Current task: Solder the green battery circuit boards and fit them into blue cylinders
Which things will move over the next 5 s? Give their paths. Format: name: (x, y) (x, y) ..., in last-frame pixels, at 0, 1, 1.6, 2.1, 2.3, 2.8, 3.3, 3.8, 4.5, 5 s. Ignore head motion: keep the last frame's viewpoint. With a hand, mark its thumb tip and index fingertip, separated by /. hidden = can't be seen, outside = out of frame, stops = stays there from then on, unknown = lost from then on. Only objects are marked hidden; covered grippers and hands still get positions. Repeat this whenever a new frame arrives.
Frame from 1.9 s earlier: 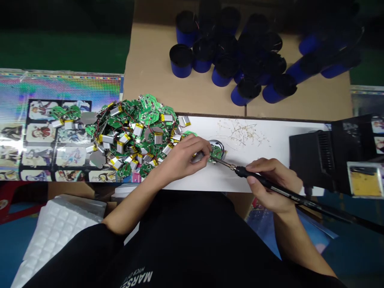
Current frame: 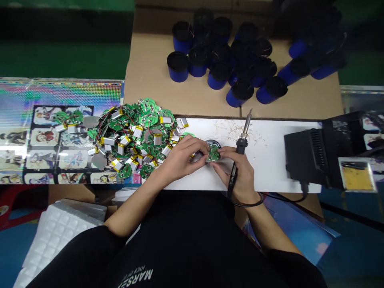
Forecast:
soldering iron: (240, 150) (266, 182) (246, 192) (245, 192) (244, 193) (251, 195) (266, 182) (255, 180) (222, 162) (202, 151)
blue cylinder: (213, 147) (213, 148) (213, 147) (213, 147) (213, 148) (213, 148) (214, 148) (211, 149) (36, 4) (35, 38)
green circuit board with battery: (214, 154) (216, 150) (216, 149) (216, 149) (216, 149) (216, 149) (218, 150) (219, 150) outside (22, 19)
left hand: (207, 156)/(207, 157) (210, 155)/(212, 157) (210, 155)/(211, 157) (210, 154)/(210, 156) (211, 153)/(210, 155) (210, 153)/(210, 155) (209, 154)/(209, 156) (209, 159)/(210, 152) (82, 36)/(58, 27) (163, 64)/(154, 44)
right hand: (212, 165)/(220, 154) (264, 187)/(269, 174) (239, 189)/(242, 185) (237, 189)/(239, 185) (236, 190)/(237, 187) (245, 192)/(247, 190) (261, 178)/(266, 175) (251, 180)/(254, 175) (212, 171)/(207, 161) (194, 158)/(189, 155)

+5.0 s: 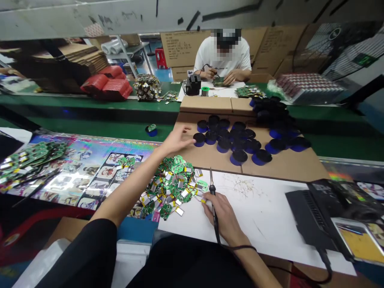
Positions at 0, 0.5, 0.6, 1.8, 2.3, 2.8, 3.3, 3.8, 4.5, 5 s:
soldering iron: (213, 197) (241, 189) (247, 189) (254, 199) (271, 217) (230, 210) (234, 210) (241, 202) (238, 196) (252, 202)
blue cylinder: (199, 140) (196, 182) (202, 214) (214, 209) (214, 201) (214, 200) (218, 196) stops
green circuit board with battery: (200, 194) (216, 187) (218, 183) (229, 196) (243, 209) (215, 207) (217, 207) (220, 201) stops
left hand: (192, 140)/(189, 130) (198, 192)/(199, 171) (201, 226)/(207, 200) (221, 197)/(220, 189) (220, 198)/(214, 170) (212, 196)/(210, 196) (215, 197)/(212, 199) (218, 200)/(216, 200) (220, 203)/(217, 203) (214, 203)/(216, 207)
right hand: (207, 202)/(203, 198) (228, 193)/(227, 187) (231, 192)/(231, 185) (226, 209)/(239, 199) (240, 225)/(253, 214) (217, 218)/(217, 210) (222, 216)/(222, 212) (223, 208)/(228, 205) (221, 201)/(229, 198) (249, 207)/(246, 198)

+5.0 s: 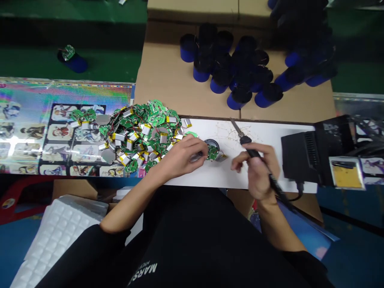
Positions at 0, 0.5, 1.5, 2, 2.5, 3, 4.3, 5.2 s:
soldering iron: (252, 151) (257, 165) (248, 169) (255, 161) (238, 144) (234, 151) (245, 180) (259, 187)
right hand: (248, 157)/(245, 147) (247, 163)/(250, 158) (240, 167)/(243, 164) (233, 169)/(236, 158) (217, 157)/(219, 147) (215, 158)/(216, 153) (240, 180)/(240, 173) (253, 186)/(256, 178)

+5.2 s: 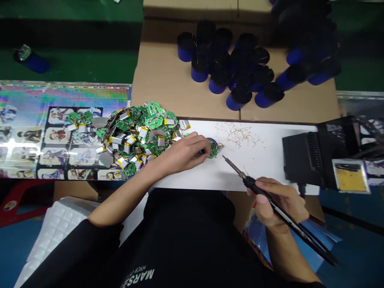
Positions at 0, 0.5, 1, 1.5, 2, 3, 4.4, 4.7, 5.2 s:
soldering iron: (259, 191) (257, 181) (256, 180) (224, 160) (193, 148) (255, 146) (233, 157) (225, 154) (238, 150)
blue cylinder: (211, 146) (211, 147) (200, 138) (91, 55) (51, 55) stops
green circuit board with battery: (213, 150) (216, 150) (210, 140) (92, 45) (68, 52) stops
blue cylinder: (200, 69) (200, 69) (200, 69) (200, 69) (199, 68) (209, 162) (206, 154) (206, 150) (206, 150)
green circuit board with battery: hidden hidden hidden hidden (179, 154) (216, 151) (210, 158) (206, 155) (210, 155)
left hand: (209, 153)/(209, 156) (209, 158)/(209, 155) (201, 149)/(194, 141) (105, 62)/(90, 53) (191, 77)/(190, 64) (212, 158)/(211, 135) (206, 148)/(205, 148) (207, 151)/(203, 151) (209, 156)/(204, 156)
right hand: (253, 190)/(257, 182) (253, 179)/(257, 175) (251, 179)/(254, 174) (211, 167)/(207, 163) (191, 156)/(183, 158) (228, 156)/(225, 157) (212, 166)/(216, 157) (210, 161)/(207, 155) (211, 158)/(221, 152)

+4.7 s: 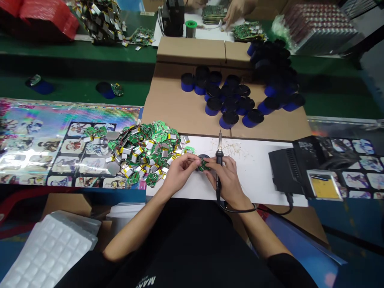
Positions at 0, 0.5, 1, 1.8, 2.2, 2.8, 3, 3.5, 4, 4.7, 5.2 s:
soldering iron: (219, 164) (229, 160) (226, 159) (252, 170) (242, 181) (238, 180) (238, 179) (246, 170) (223, 167) (242, 182) (234, 193)
right hand: (206, 171)/(204, 165) (207, 167)/(215, 162) (206, 168)/(212, 163) (248, 168)/(249, 161) (234, 179)/(235, 176) (230, 177)/(230, 176) (230, 176)/(230, 175) (252, 178)/(245, 160) (207, 173)/(210, 166) (241, 185)/(240, 174) (230, 192)/(228, 187)

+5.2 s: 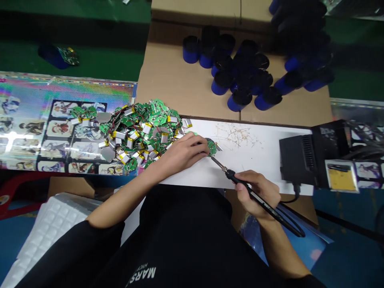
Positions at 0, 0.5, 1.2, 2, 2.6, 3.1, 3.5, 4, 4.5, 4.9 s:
soldering iron: (241, 183) (240, 185) (260, 176) (252, 179) (204, 151) (206, 156) (230, 158) (263, 149) (267, 149) (241, 153)
blue cylinder: (208, 146) (208, 145) (208, 146) (122, 53) (105, 46) (85, 51) stops
green circuit board with battery: (212, 147) (211, 147) (212, 147) (111, 39) (97, 40) (81, 39) stops
blue cylinder: (191, 50) (191, 50) (191, 50) (191, 50) (191, 50) (191, 50) (190, 47) (204, 154) (206, 152) (205, 151)
green circuit board with battery: hidden hidden hidden hidden hidden (194, 163) (206, 157) (227, 145) (234, 148) (216, 157)
left hand: (208, 154)/(208, 155) (208, 154)/(208, 155) (207, 155)/(208, 154) (133, 68)/(109, 54) (124, 50)/(112, 40) (200, 83)/(206, 61) (194, 61)/(191, 49) (197, 160)/(202, 149) (204, 162)/(212, 150) (199, 151)/(200, 151)
right hand: (236, 182)/(235, 177) (235, 185)/(234, 180) (252, 176)/(260, 171) (247, 177)/(250, 173) (189, 160)/(191, 154) (204, 164)/(193, 159) (219, 162)/(215, 159) (236, 152)/(244, 148) (243, 154)/(246, 148) (226, 158)/(221, 155)

